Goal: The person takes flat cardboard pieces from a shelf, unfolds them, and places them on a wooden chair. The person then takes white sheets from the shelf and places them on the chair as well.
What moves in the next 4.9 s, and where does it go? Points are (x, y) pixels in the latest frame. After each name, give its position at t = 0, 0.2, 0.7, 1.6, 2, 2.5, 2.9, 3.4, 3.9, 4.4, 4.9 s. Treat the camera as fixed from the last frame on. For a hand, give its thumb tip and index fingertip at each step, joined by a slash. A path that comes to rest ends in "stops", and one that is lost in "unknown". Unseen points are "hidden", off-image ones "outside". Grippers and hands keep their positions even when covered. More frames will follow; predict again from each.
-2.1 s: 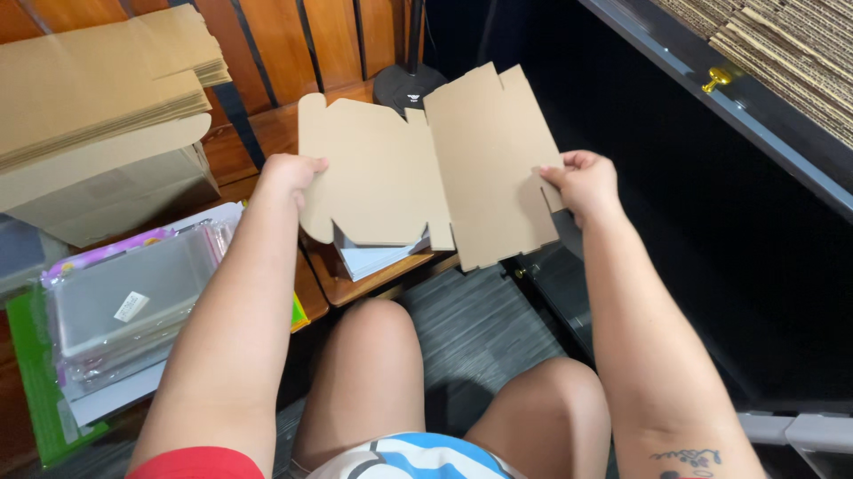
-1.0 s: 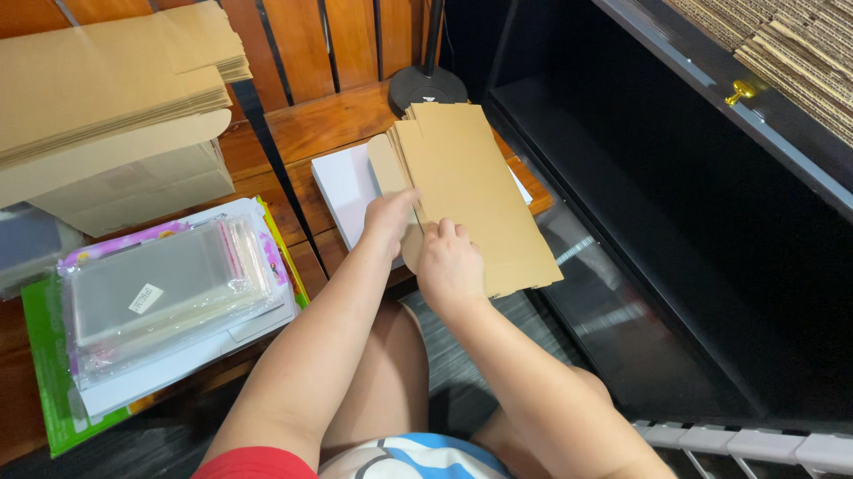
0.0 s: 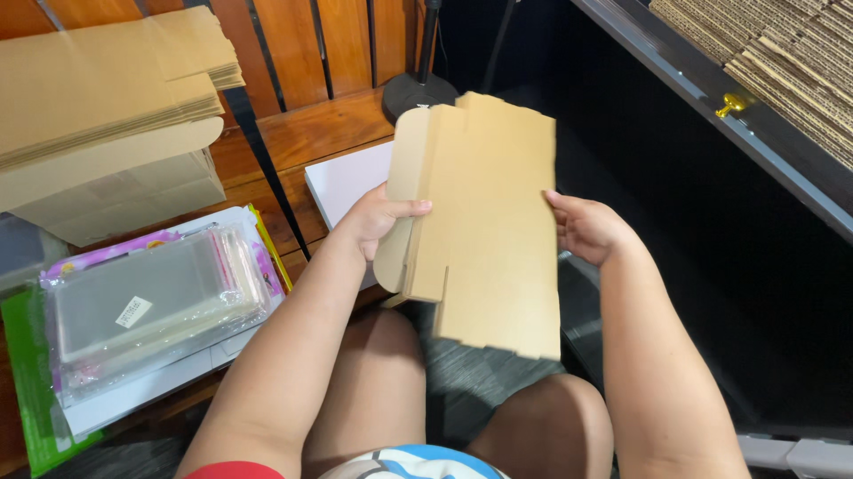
brown cardboard box blank: (480, 224) (481, 260) (467, 212) (415, 162) (145, 56) (34, 40) (69, 98) (80, 104) (55, 104) stops
left hand: (444, 210)/(435, 187) (443, 225)/(440, 199) (330, 152)/(382, 173) (334, 222)/(315, 216) (27, 161)/(5, 169) outside outside outside (18, 204)/(39, 224) (139, 221)/(134, 221) (335, 254)/(323, 242)
right hand: (544, 193)/(537, 201) (553, 200)/(538, 203) (557, 198)/(549, 188) (489, 211)/(493, 207) (280, 114)/(284, 110) (114, 64)/(143, 72) (168, 108)/(189, 127) (198, 122)/(217, 152) (199, 134)/(233, 165) (295, 222)/(305, 230) (449, 243)/(455, 251)

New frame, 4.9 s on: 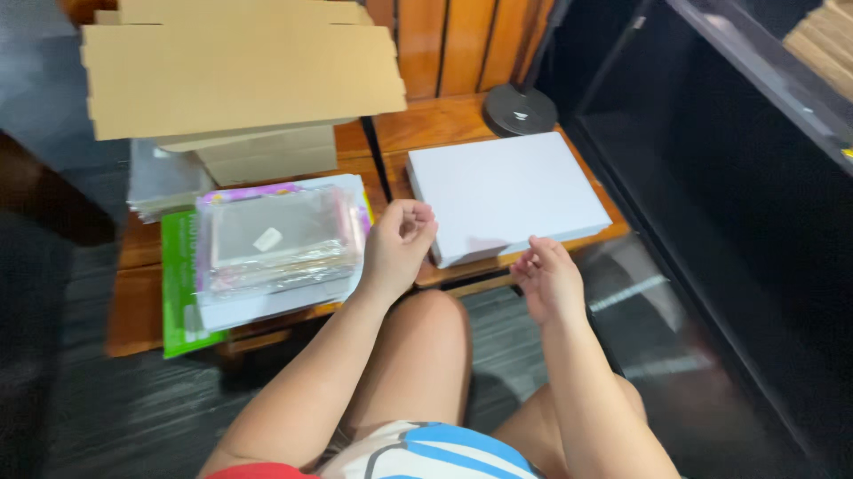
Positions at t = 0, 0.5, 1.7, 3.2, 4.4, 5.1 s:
left hand: (435, 225)/(426, 213) (519, 321)/(513, 302) (599, 332)/(594, 320) outside outside outside
right hand: (532, 239)/(536, 247) (666, 373)/(664, 368) (694, 355)/(690, 351) outside outside outside

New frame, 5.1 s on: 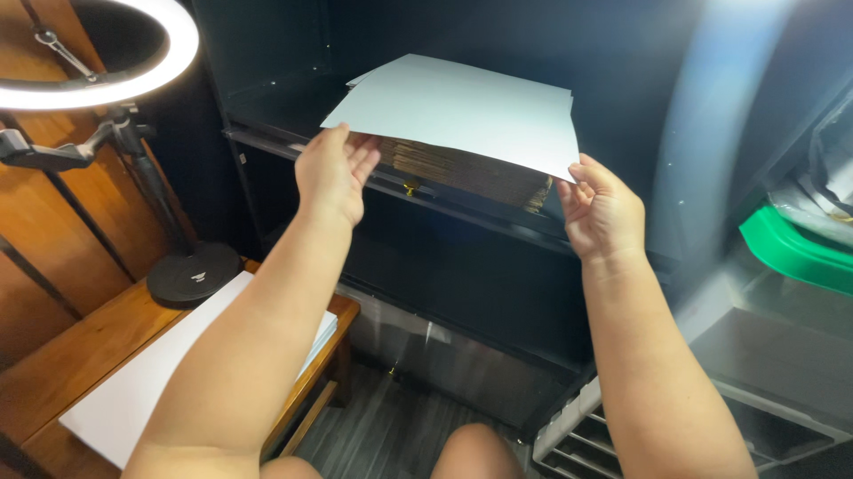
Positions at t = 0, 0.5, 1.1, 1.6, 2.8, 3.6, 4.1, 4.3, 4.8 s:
glossy white sheet: (456, 117) (457, 129) (461, 147) (444, 186) (194, 375) (195, 382) (183, 386) (194, 381) (194, 381)
left hand: (343, 123)/(342, 127) (337, 126)/(328, 118) (341, 141)/(343, 128) (308, 196)/(315, 161) (139, 476)/(105, 466) (147, 472)/(115, 472) (143, 478)/(107, 470) (164, 469)/(146, 450) (220, 454)/(202, 446)
right hand: (570, 166)/(578, 158) (580, 171)/(592, 157) (584, 177)/(589, 163) (574, 203)/(566, 171) (307, 309)/(294, 289) (308, 312)/(300, 301) (303, 316)/(298, 307) (290, 343)/(290, 335) (290, 383)/(290, 371)

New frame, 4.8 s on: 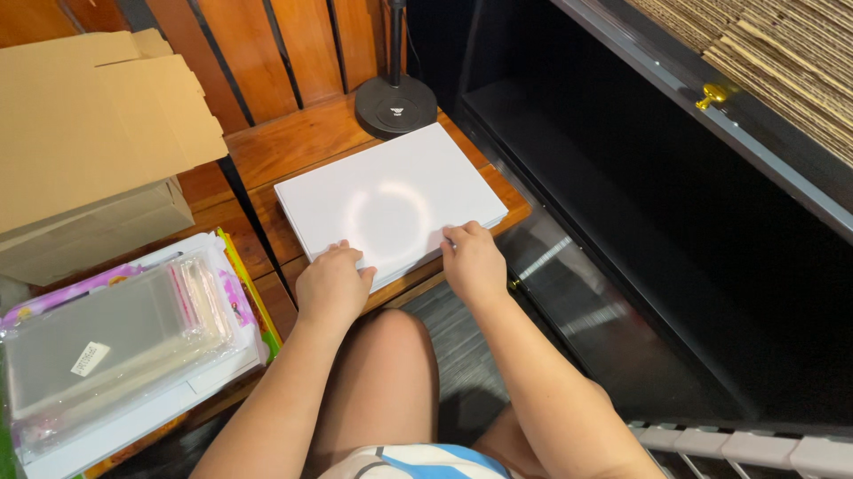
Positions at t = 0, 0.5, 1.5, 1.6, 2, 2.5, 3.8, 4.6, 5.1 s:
left hand: (371, 273)/(359, 259) (379, 282)/(359, 262) (412, 275)/(387, 264) (438, 262)/(417, 231) (634, 147)/(632, 115) outside outside outside outside
right hand: (444, 247)/(447, 236) (440, 254)/(447, 236) (458, 258)/(461, 241) (490, 240)/(489, 230) (816, 127)/(816, 122) outside outside outside outside

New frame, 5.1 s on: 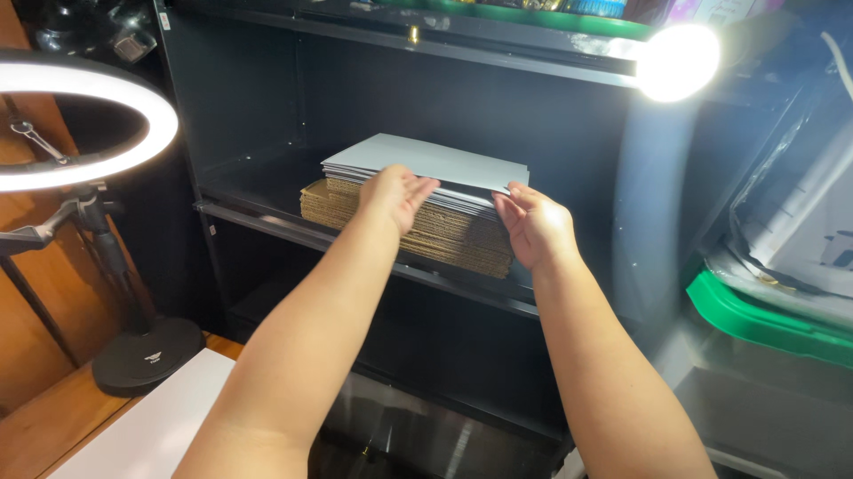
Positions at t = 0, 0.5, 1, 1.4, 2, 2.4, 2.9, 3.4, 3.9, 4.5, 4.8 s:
glossy white sheet: (426, 161) (432, 161) (433, 173) (433, 188) (430, 205) (432, 206) (348, 243) (187, 342) (127, 419) (158, 459) (164, 466)
left hand: (410, 177)/(408, 179) (347, 155)/(350, 167) (349, 182)/(349, 187) (338, 207)/(336, 215) (312, 195)/(311, 199) (321, 202)/(308, 190) (196, 255)/(178, 233) outside outside outside outside
right hand: (511, 190)/(514, 185) (515, 194)/(515, 186) (529, 208)/(533, 199) (546, 233)/(559, 218) (551, 229)/(555, 223) (544, 230)/(544, 219) (474, 249)/(476, 224) (342, 294)/(337, 262) (274, 337)/(262, 314) (265, 372)/(256, 358) (260, 378)/(251, 365)

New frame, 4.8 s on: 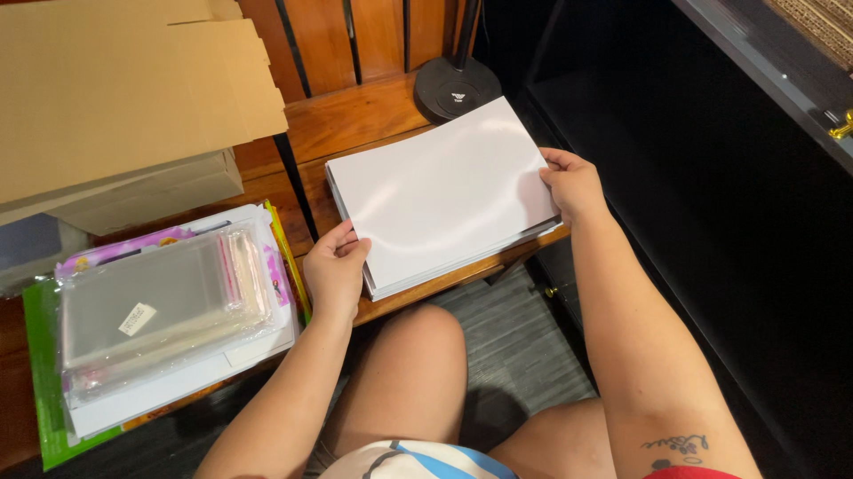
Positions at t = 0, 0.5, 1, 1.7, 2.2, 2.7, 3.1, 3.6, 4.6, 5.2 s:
glossy white sheet: (443, 194) (432, 201) (428, 209) (431, 213) (437, 215) (457, 228) stops
left hand: (368, 242)/(350, 224) (368, 247)/(349, 227) (372, 251)/(349, 227) (372, 254)/(349, 228) (382, 264)/(373, 233) (400, 285)/(395, 263) (401, 286)/(394, 264) (405, 285)/(394, 264) (405, 284)/(391, 259) (623, 167)/(613, 137)
right hand: (540, 172)/(538, 154) (535, 182)/(538, 164) (530, 189)/(542, 169) (527, 198)/(540, 184) (531, 207)/(535, 204) (536, 242)/(539, 222) (538, 254)/(539, 224) (528, 258)/(540, 226) (520, 262)/(539, 228) outside

